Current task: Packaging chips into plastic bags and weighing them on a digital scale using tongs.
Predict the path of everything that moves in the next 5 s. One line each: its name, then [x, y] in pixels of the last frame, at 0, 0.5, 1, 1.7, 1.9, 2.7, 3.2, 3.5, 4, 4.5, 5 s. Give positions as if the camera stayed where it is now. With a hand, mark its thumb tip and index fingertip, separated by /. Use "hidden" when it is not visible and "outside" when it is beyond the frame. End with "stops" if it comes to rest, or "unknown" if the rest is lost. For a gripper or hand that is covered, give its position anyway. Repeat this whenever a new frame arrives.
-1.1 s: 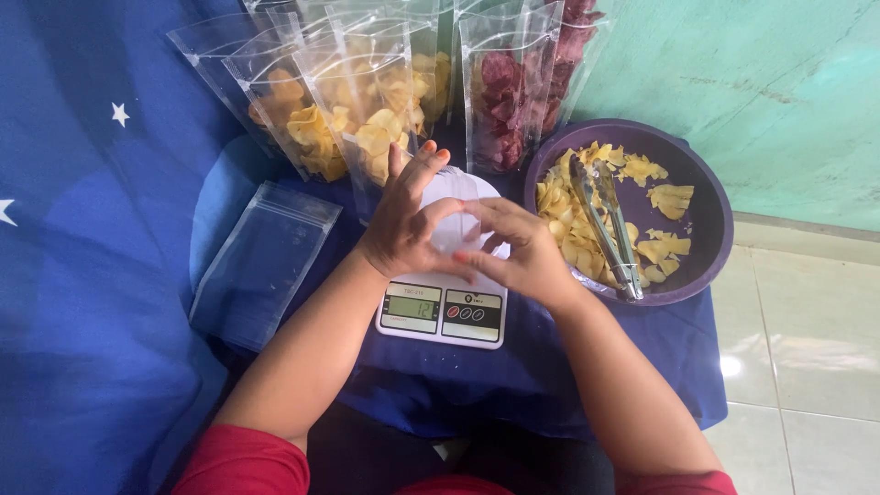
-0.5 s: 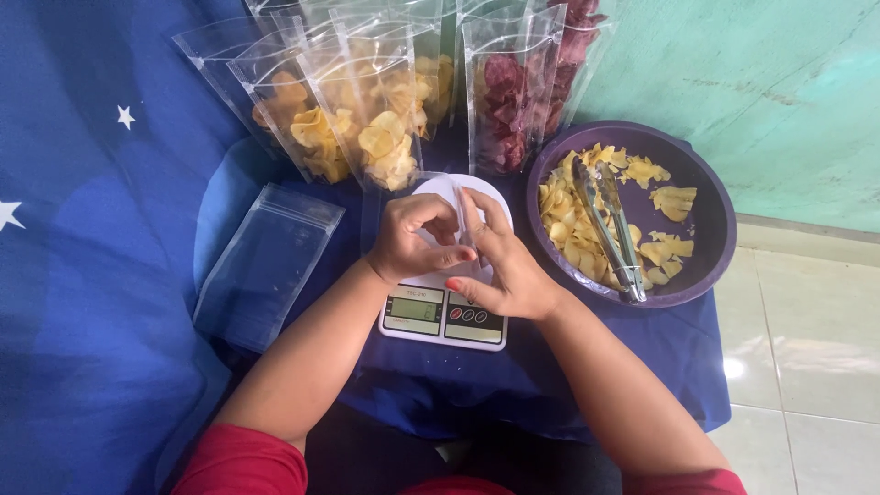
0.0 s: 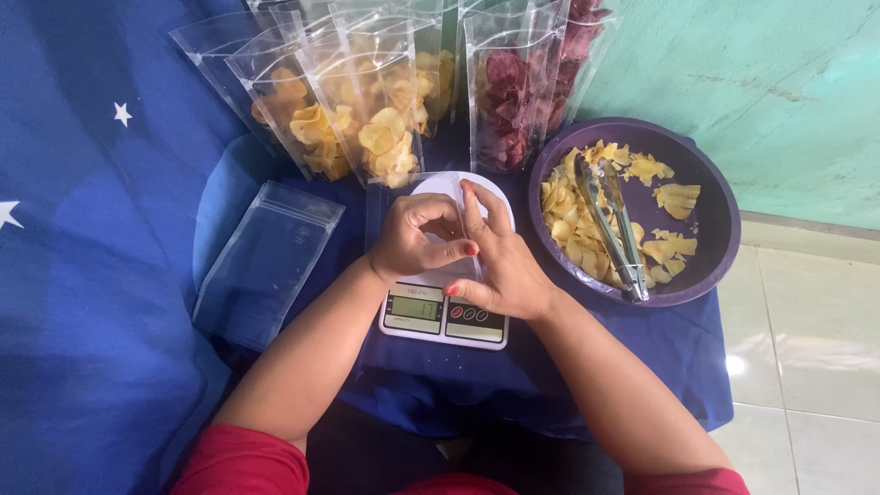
empty clear plastic zip bag: [415, 220] [414, 219] [413, 220] [389, 218] [387, 220] [393, 233] [394, 244] [392, 247] [347, 259] [375, 271] [386, 245]
left hand: [480, 250]/[462, 237] [480, 240]/[467, 236] [479, 232]/[468, 232] [462, 230]/[445, 252] [459, 238]/[434, 259] [469, 237]/[448, 256] [463, 231]/[450, 255] [457, 233]/[447, 259] [417, 239]/[416, 256] [464, 239]/[452, 258] [463, 246]/[455, 258]
right hand: [446, 294]/[466, 185] [458, 286]/[470, 183] [465, 260]/[471, 184] [468, 231]/[468, 208] [467, 237]/[457, 224] [475, 238]/[460, 225] [475, 227]/[481, 240] [476, 225]/[477, 239] [435, 245]/[421, 241] [466, 233]/[459, 236] [484, 221]/[475, 219]

